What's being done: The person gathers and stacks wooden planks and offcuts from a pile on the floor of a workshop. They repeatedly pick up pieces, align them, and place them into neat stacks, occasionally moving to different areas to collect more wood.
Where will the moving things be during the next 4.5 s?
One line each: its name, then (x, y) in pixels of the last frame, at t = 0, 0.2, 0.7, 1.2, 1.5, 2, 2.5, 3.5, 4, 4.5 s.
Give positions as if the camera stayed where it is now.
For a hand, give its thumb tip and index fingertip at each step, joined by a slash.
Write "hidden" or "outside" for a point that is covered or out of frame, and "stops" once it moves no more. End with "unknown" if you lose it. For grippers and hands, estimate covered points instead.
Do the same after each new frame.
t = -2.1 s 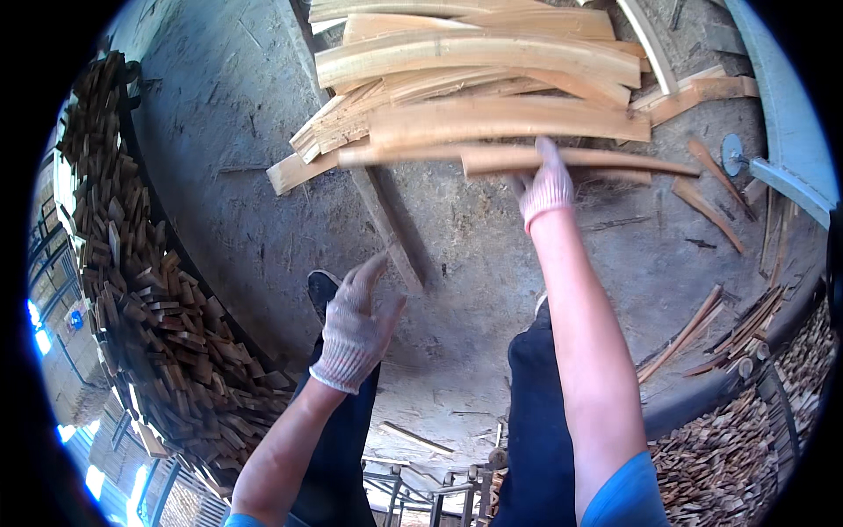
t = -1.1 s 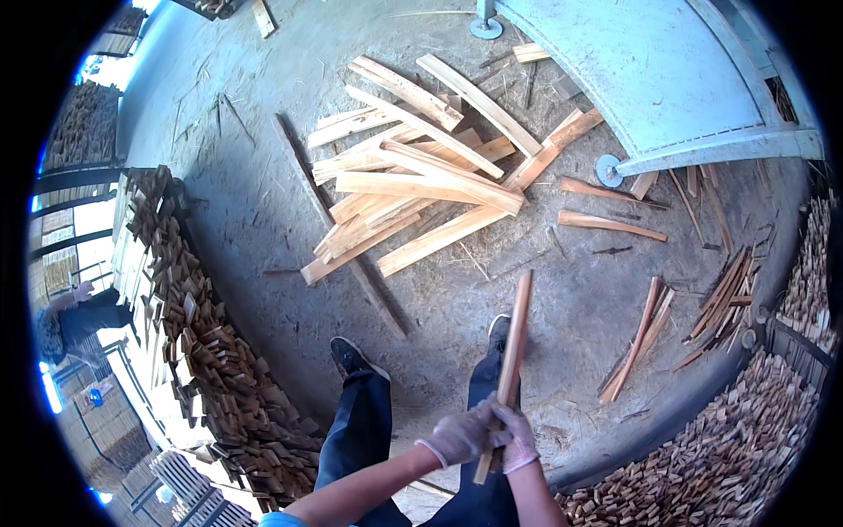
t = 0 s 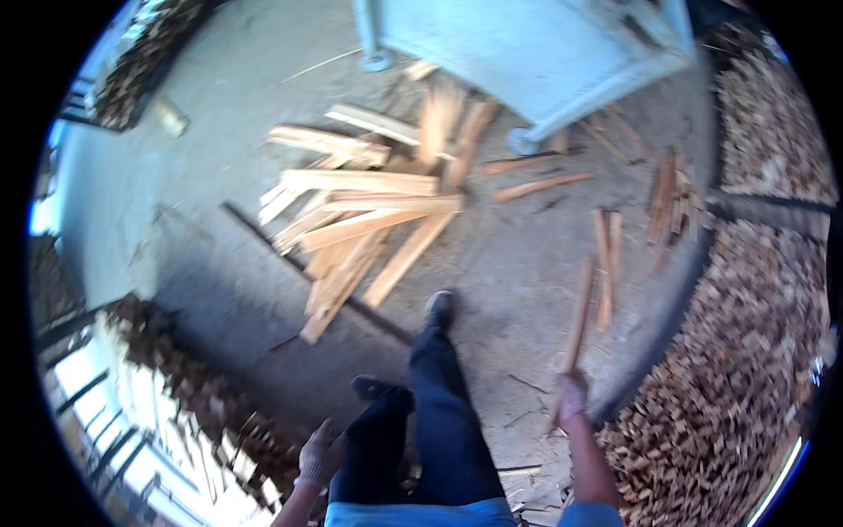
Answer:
thin reddish wood offcut: (576, 340) (600, 315) (597, 277) stops
bark-edged wooden plank: hidden hidden (293, 184) (303, 192) (267, 223) (288, 266) (377, 267) (404, 259) hidden hidden
left hand: (346, 439)/(330, 421) (347, 428)/(331, 408) (329, 390)/(319, 371) (271, 335)/(267, 308) (255, 314)/(255, 304) (284, 319)/(284, 311) (293, 327)/(287, 312) (324, 239)/(311, 215) (348, 257)/(335, 243) (352, 262)/(338, 249)
right hand: (560, 376)/(567, 373) (585, 359)/(602, 347) (381, 298)/(393, 288) (296, 195)/(307, 202) (288, 214)/(284, 223) (318, 308)/(322, 317) (363, 339)/(365, 344) (416, 267)/(424, 281) (402, 265)/(409, 273) (406, 269)/(397, 274)

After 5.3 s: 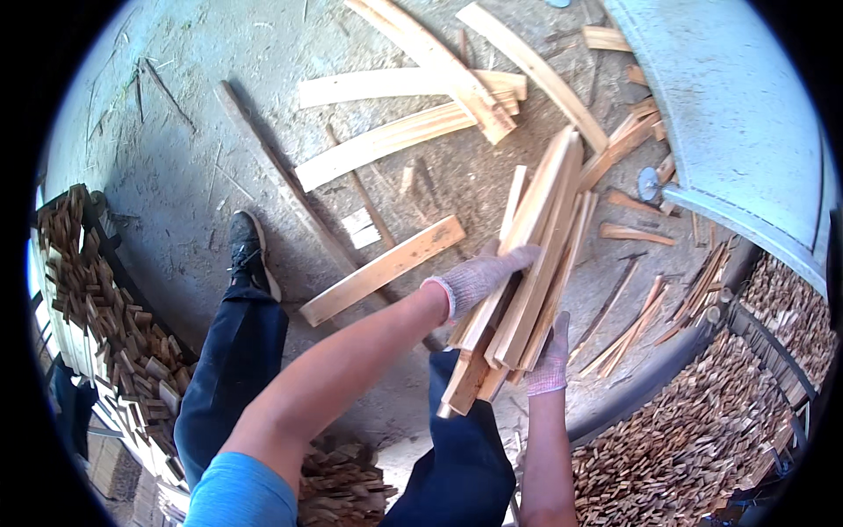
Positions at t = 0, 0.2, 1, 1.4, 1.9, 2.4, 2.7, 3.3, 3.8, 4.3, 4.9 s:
bundle of wooden planks: (527, 270) (573, 287) (537, 481) (470, 437) (412, 513) hidden hidden hidden hidden hidden hidden
plain wooden plank: hidden hidden hidden (516, 218) (516, 218) (516, 218) (516, 218) (516, 218) (516, 218) (528, 217) (457, 241)
left hand: (537, 250)/(512, 249) (580, 245)/(553, 243) (501, 446)/(506, 442) (447, 393)/(476, 387) (431, 487)/(449, 453) outside/(176, 492) (102, 473)/(99, 440) (360, 498)/(340, 464) (412, 463)/(389, 435) (406, 446)/(383, 407) (390, 441)/(373, 406)
right hand: (567, 312)/(536, 300) (579, 287)/(552, 278) (535, 448)/(526, 434) (508, 392)/(495, 387) (477, 462)/(470, 451) outside/(132, 477) (84, 443)/(75, 413) (466, 417)/(483, 404) (503, 356)/(509, 350) (489, 224)/(498, 234) (433, 251)/(436, 255)

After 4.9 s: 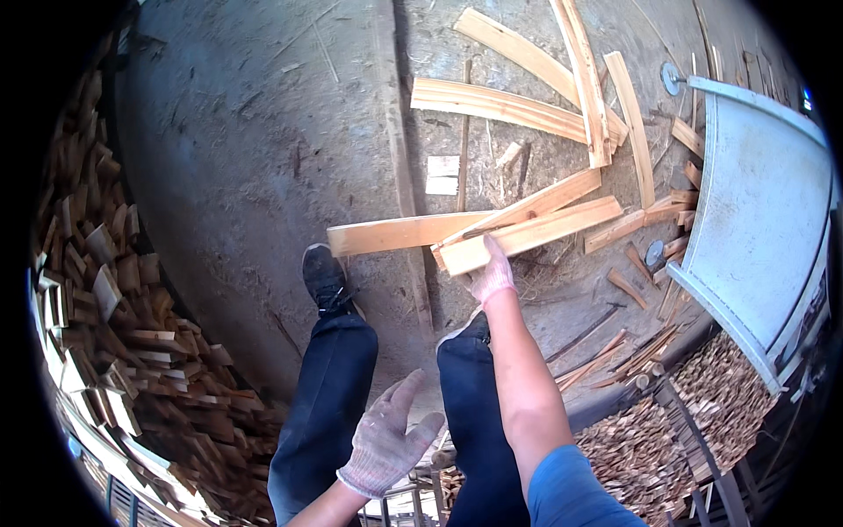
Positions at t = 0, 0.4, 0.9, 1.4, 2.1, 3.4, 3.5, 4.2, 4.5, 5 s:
knotty wide wooden plank: (520, 213) (529, 219) (428, 183) (428, 183) (428, 183) (260, 77) (236, 86) (395, 225) (433, 254) (438, 250)
plain wooden plank: (532, 235) (536, 244) (430, 240) (430, 240) (430, 240) (430, 240) (430, 240) hidden hidden hidden
rough-edged wooden plank: hidden hidden hidden (531, 203) (521, 197) (494, 194) (494, 194) (494, 194) (494, 194) (445, 265)
narrow wooden plank: hidden hidden hidden (589, 255) (578, 260) (505, 239) stops
dark bark strip: hidden hidden hidden (416, 221) (416, 221) (367, 131) (417, 107) (492, 83) (308, 82) (308, 82)
pair of long pale planks: (584, 76) (584, 76) (584, 76) (584, 76) (584, 76) (584, 76) (584, 76) (584, 76) (584, 76) (593, 105)
left hand: (439, 421)/(417, 377) (433, 416)/(411, 371) (402, 379)/(374, 336) (424, 361)/(393, 324) (497, 235)/(508, 199) (297, 142)/(285, 110) (275, 149)/(263, 115) (446, 266)/(432, 231) (491, 234)/(463, 186) (513, 263)/(500, 229)
right hand: (489, 233)/(477, 237) (492, 234)/(480, 240) (359, 287)/(374, 271) (546, 241)/(565, 234) (572, 253)/(568, 261) (469, 137)/(475, 135) (474, 124)/(479, 126) (527, 192)/(535, 169) (572, 117)/(616, 100) (571, 176)/(611, 134)

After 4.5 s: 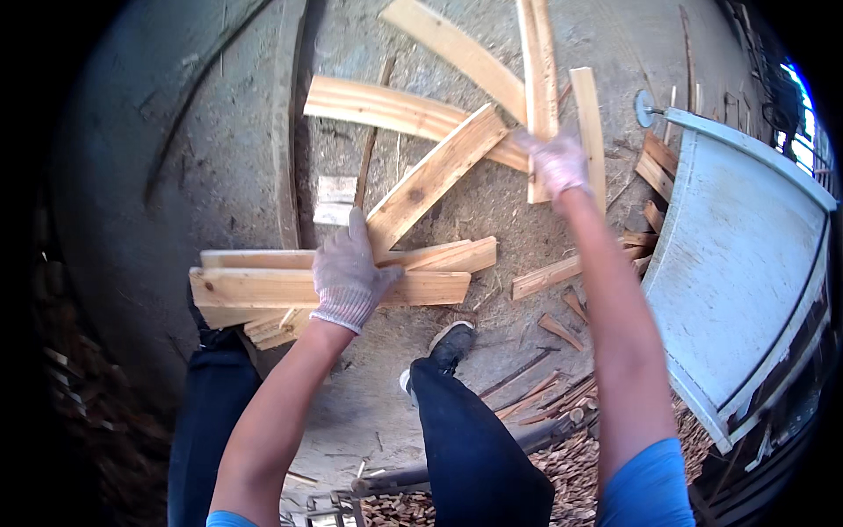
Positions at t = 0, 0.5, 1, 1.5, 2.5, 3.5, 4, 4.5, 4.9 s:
rough-edged wooden plank: (424, 187) (325, 313) (356, 364) (356, 364) (356, 364) (356, 364) (356, 364) (356, 364) (347, 362)
pair of long pale planks: (540, 92) (539, 124) (470, 133) (430, 173) (352, 299) (350, 280) hidden hidden hidden
orange plank with a knot: hidden hidden hidden hidden (482, 347) (357, 308) (346, 288) stops
reddish wooden plank: (569, 269) (569, 269) (569, 269) (569, 269) (569, 269) (566, 297) (408, 339) (380, 302) (380, 302)
slim pale wooden plank: (591, 138) (591, 138) (591, 138) (591, 138) (591, 138) (591, 138) (591, 138) (597, 153) (535, 166)
left hand: (389, 274)/(358, 214) (411, 312)/(399, 270) (450, 175)/(434, 178) (441, 166)/(441, 167) (361, 341)/(365, 336) (310, 342)/(333, 297) (321, 372)/(300, 352) (350, 365)/(329, 361) (348, 353)/(323, 350)
right hand: (510, 137)/(570, 121) (500, 207)/(557, 161) (472, 213)/(486, 181) (448, 273)/(474, 215) (493, 331)/(467, 327) (528, 307)/(524, 306) (487, 412)/(493, 377) (583, 199)/(596, 193) (532, 255)/(548, 217)

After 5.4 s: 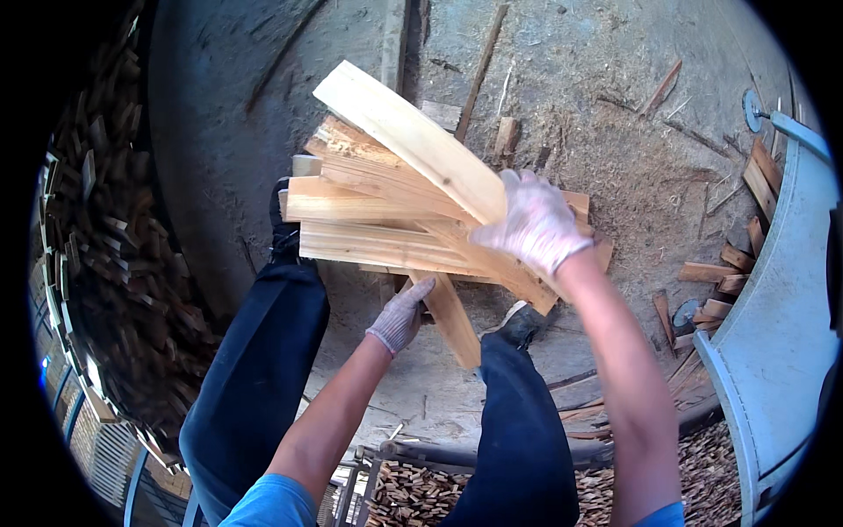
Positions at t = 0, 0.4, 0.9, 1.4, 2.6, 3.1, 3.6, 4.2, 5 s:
long grey wooden pole: (394, 66) (394, 66) (394, 66) (394, 66) (394, 66) (394, 66) (404, 115) (580, 179) (489, 163)
rough-edged wooden plank: (445, 314) (470, 311) (449, 330) (451, 368) hidden hidden hidden hidden hidden
slim pale wooden plank: (421, 142) (435, 141) (420, 158) (449, 199) hidden hidden hidden hidden hidden
bundle of wooden planks: (428, 211) (428, 197) (416, 208) (418, 239) hidden hidden hidden hidden hidden
left hand: (431, 276)/(439, 274) (422, 256)/(434, 249) (407, 257)/(427, 256) (414, 274)/(435, 265) unknown
right hand: (479, 230)/(503, 184) (448, 159)/(484, 167) (446, 184)/(466, 186) (461, 168)/(472, 178) unknown

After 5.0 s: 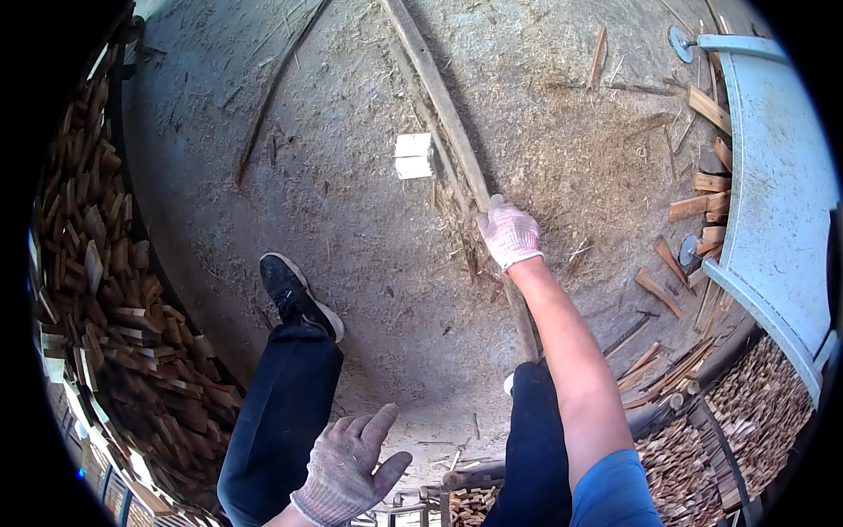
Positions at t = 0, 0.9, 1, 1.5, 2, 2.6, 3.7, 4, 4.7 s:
long grey wooden pole: (474, 178) (485, 185) (474, 186) (448, 180) stops
left hand: (406, 459)/(388, 411) (406, 458)/(392, 409) (404, 458)/(389, 407) (402, 419)/(388, 387) (492, 507)/(476, 480) outside/(383, 518) outside/(452, 508) outside/(449, 500) outside/(545, 503)
right hand: (483, 216)/(499, 210) (482, 217)/(498, 219) (474, 221)/(490, 220) (515, 308)/(529, 304) (563, 472)/(573, 455) (513, 492)/(506, 485) (602, 469)/(596, 466) (591, 464)/(585, 457) (588, 496)/(582, 497)

